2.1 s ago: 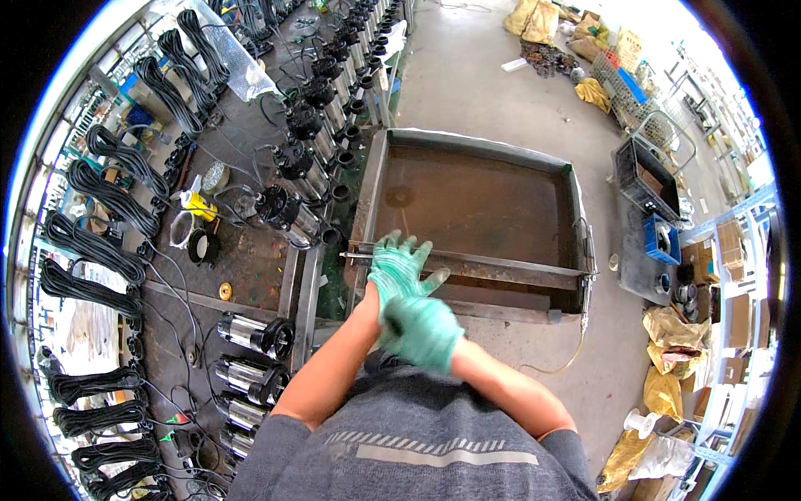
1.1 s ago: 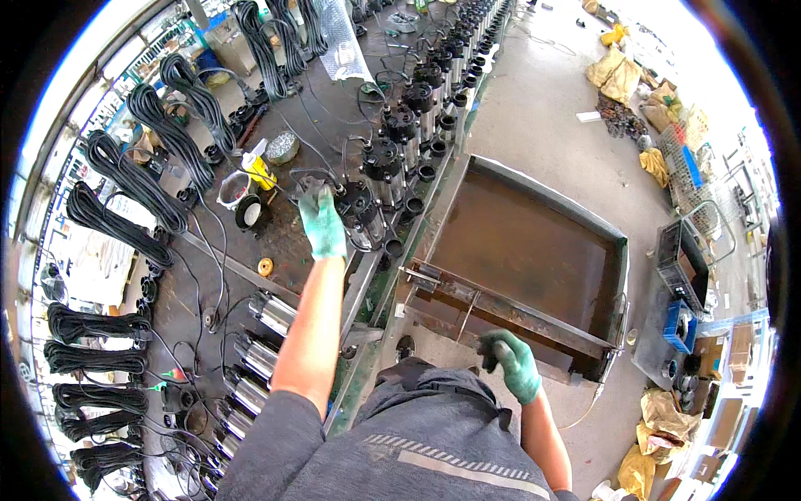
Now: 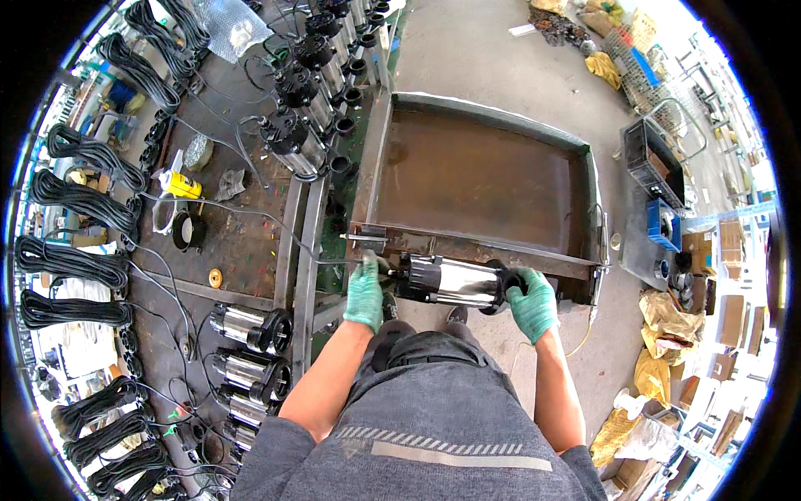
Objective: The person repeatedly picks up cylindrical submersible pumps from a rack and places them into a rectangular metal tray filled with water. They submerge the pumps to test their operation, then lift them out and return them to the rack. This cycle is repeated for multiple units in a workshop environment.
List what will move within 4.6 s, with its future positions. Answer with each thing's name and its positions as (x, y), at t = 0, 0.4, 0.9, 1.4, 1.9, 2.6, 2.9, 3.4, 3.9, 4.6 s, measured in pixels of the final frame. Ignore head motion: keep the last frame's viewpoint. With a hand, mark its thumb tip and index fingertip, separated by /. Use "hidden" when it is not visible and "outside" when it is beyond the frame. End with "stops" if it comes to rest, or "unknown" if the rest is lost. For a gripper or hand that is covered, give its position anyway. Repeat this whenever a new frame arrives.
steel and black submersible pump: (456, 282) (459, 272) (444, 265) (434, 262) stops
metal T-handle air fitting: hidden hidden hidden (589, 287) (531, 292) (538, 290) (521, 285) (534, 290) stops
left hand: (364, 251)/(382, 263) (388, 255)/(389, 266) (426, 276)/(399, 256) stops
right hand: (511, 289)/(513, 273) (501, 274)/(508, 257) (580, 315)/(590, 317) (570, 293)/(567, 296) (513, 290)/(513, 283) (530, 267)/(515, 277) (514, 264)/(508, 281) (527, 275)/(515, 288) (522, 290)/(518, 275) (519, 284)/(518, 275)

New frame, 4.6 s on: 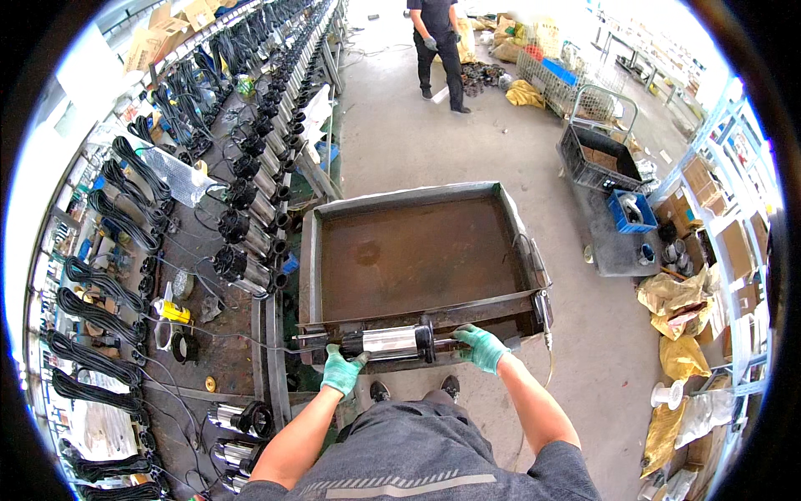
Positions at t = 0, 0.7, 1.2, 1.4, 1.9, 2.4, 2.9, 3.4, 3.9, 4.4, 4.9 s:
metal air nozzle with yellow hose: (544, 313) (544, 313) (544, 313) (544, 313) (537, 295) (480, 354) (477, 354) (530, 338) (543, 304) (544, 313) (544, 313)
left hand: (369, 355)/(347, 345) (369, 357)/(346, 347) (364, 356)/(344, 344) (362, 356)/(342, 346) (360, 356)/(338, 346) (365, 355)/(342, 346) (364, 356)/(340, 348) (365, 355)/(345, 343) (371, 355)/(346, 346) (303, 342)/(303, 328) (305, 335)/(306, 335)
right hand: (454, 340)/(454, 331) (452, 333)/(455, 343) (454, 327)/(456, 344) (516, 319)/(522, 317) (528, 296)/(537, 292) (477, 330)/(469, 335) (473, 328)/(466, 335) (525, 321)/(527, 314) (540, 293)/(544, 289) (412, 317)/(419, 315) (417, 319)/(423, 318)

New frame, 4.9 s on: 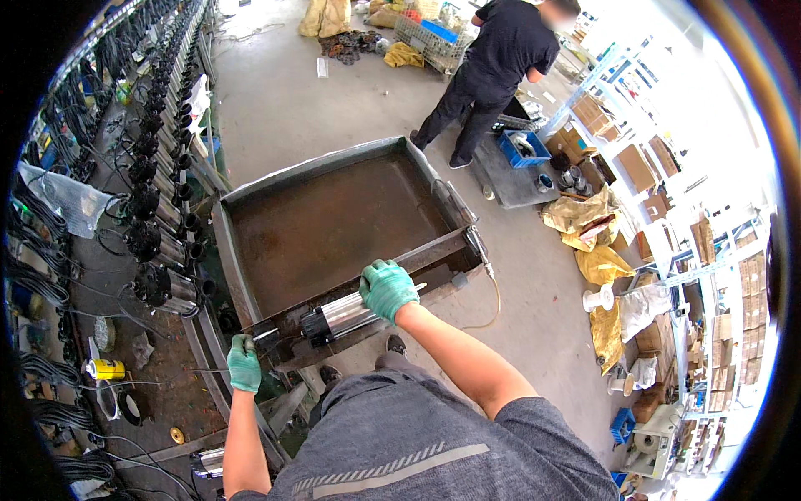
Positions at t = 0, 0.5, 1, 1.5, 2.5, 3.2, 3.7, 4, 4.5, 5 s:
metal T-handle air fitting: (263, 334) (284, 345) (288, 340) (291, 341) (288, 340) (290, 340) (288, 340) (289, 340) (292, 340) (295, 351)
left hand: (248, 341)/(250, 340) (261, 348)/(266, 347) (266, 341)/(272, 341) (271, 338)/(279, 340) (271, 340)/(280, 337) (285, 357)/(285, 344) (281, 348)/(280, 334) (284, 348)/(283, 335) (288, 350)/(286, 345) (290, 363)/(284, 343)

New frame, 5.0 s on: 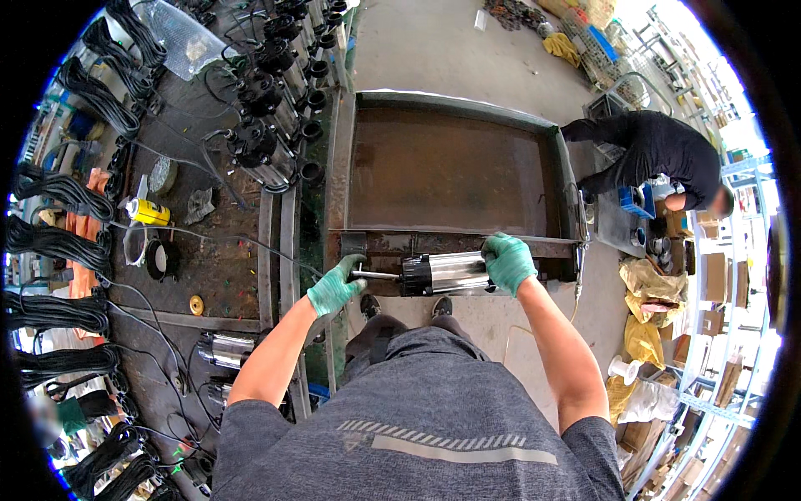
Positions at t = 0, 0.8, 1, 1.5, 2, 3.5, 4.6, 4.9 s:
left hand: (363, 284)/(365, 261) (368, 272)/(366, 263) (368, 277)/(368, 261) (365, 267)/(372, 257) (369, 272)/(371, 259) (366, 276)/(352, 266) (360, 258)/(365, 265) (362, 269)/(362, 263)

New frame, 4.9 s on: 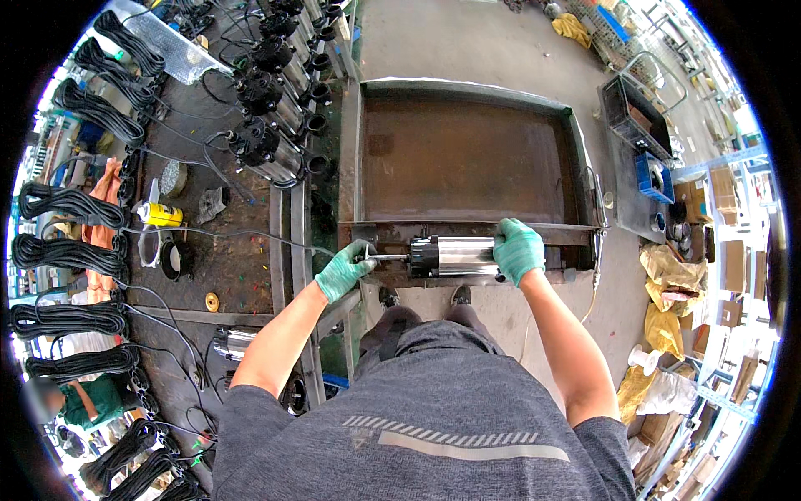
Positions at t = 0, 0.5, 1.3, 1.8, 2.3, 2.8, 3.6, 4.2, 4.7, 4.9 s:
metal air nozzle with yellow hose: (598, 250) (598, 250) (590, 260) (424, 297) (345, 277) (343, 272) (344, 267) (607, 282) (599, 257) (601, 256)
left hand: (374, 261)/(375, 254) (367, 267)/(366, 250) (369, 279)/(352, 259) (387, 262)/(393, 253) (342, 243)/(350, 254) (349, 243)/(354, 257) (326, 240)/(334, 242) (527, 266)/(529, 251) (304, 283)/(298, 269) (316, 266)/(318, 245)
right hand: (499, 233)/(501, 235) (491, 241)/(493, 235) (583, 255)/(581, 259) (434, 318)/(434, 297) (497, 236)/(496, 232) (501, 236)/(499, 233) (496, 243)/(496, 230) (594, 302)/(597, 298) (584, 274)/(590, 267) (512, 264)/(515, 238)

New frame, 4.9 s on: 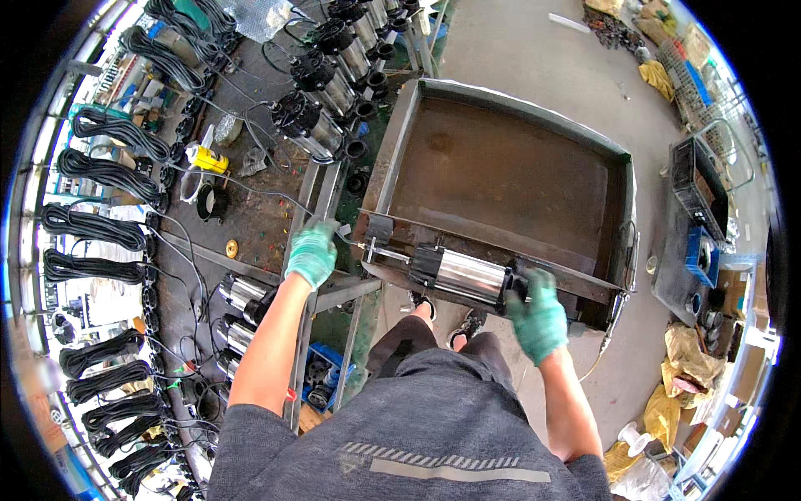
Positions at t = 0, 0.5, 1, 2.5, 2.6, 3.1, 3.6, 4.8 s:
steel and black submersible pump: (469, 276) (518, 242) (518, 204) (500, 201) stops
metal T-handle air fitting: (386, 253) (427, 212) (463, 187) (445, 184) stops
left hand: (327, 243)/(336, 225) (323, 248)/(315, 248) (409, 208)/(412, 200) (398, 197)/(396, 199) stops
right hand: (513, 297)/(524, 272) (576, 252)/(577, 247) (552, 214)/(556, 207) (598, 246)/(599, 256) stops

